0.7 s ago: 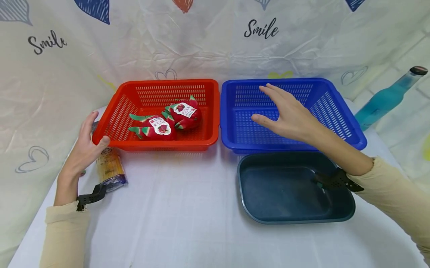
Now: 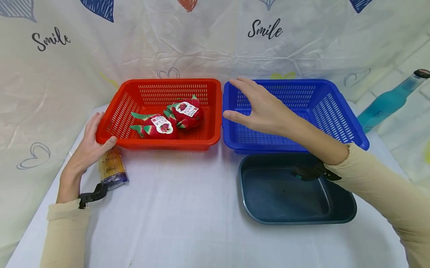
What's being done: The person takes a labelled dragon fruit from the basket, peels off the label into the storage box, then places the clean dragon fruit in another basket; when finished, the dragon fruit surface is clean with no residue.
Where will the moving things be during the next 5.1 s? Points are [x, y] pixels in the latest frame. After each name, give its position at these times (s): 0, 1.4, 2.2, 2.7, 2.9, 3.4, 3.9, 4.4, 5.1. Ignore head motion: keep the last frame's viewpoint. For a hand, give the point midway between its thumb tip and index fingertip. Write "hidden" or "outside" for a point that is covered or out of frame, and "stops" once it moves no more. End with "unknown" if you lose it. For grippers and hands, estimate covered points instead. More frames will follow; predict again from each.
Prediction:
right hand: [233, 97] [180, 63] [173, 84] [178, 91] [177, 92] [179, 102] [181, 106] [184, 110] [183, 111]

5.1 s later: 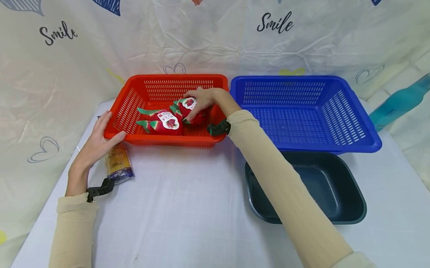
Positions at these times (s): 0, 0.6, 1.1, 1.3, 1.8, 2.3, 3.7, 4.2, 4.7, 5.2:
red dragon fruit: [193, 109] [193, 109] [195, 105] [195, 100] [189, 92] [186, 114] [203, 186] stops
white printed fruit label: [191, 103] [190, 102] [192, 98] [193, 93] [191, 87] [194, 113] [211, 185] [207, 185] [209, 182] [205, 182]
right hand: [190, 107] [189, 107] [190, 103] [190, 97] [184, 88] [183, 113] [201, 188] stops

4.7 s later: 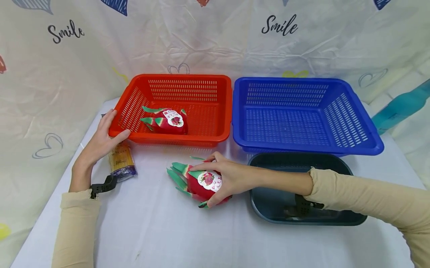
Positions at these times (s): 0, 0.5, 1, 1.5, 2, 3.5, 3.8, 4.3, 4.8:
right hand: [204, 187] [201, 187] [202, 189] [203, 185] [206, 185] [220, 188] stops

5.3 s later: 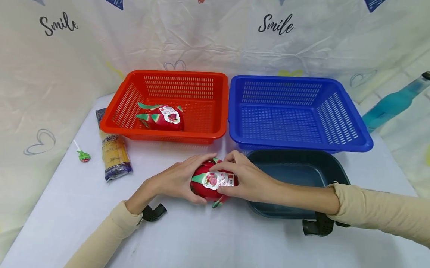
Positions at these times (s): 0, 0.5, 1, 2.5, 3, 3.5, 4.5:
right hand: [220, 182] [218, 180] [218, 175] [217, 174] [219, 173] stops

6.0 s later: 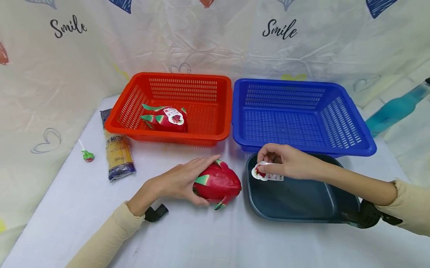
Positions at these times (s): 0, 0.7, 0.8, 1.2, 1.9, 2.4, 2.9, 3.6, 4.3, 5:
white printed fruit label: [267, 173] [265, 182] stops
right hand: [265, 168] [266, 180] [266, 180] [265, 181] [265, 183] [264, 187] [267, 187] [270, 188] [311, 153] [360, 119]

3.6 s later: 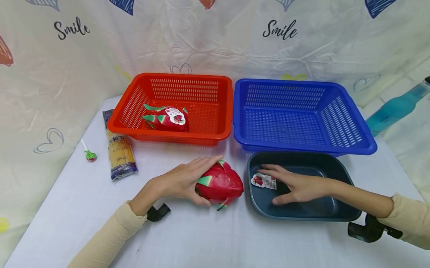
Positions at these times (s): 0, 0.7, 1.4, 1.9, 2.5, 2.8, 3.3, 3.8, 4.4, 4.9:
red dragon fruit: [219, 183] [218, 183] [218, 182] [218, 182] [218, 181] [219, 181] [218, 177] [217, 169] [219, 155] [251, 114]
left hand: [223, 182] [223, 182] [222, 182] [222, 181] [222, 181] [223, 181] [222, 179] [221, 170] [221, 155] [254, 114]
right hand: [271, 186] [312, 151] [360, 118] unknown

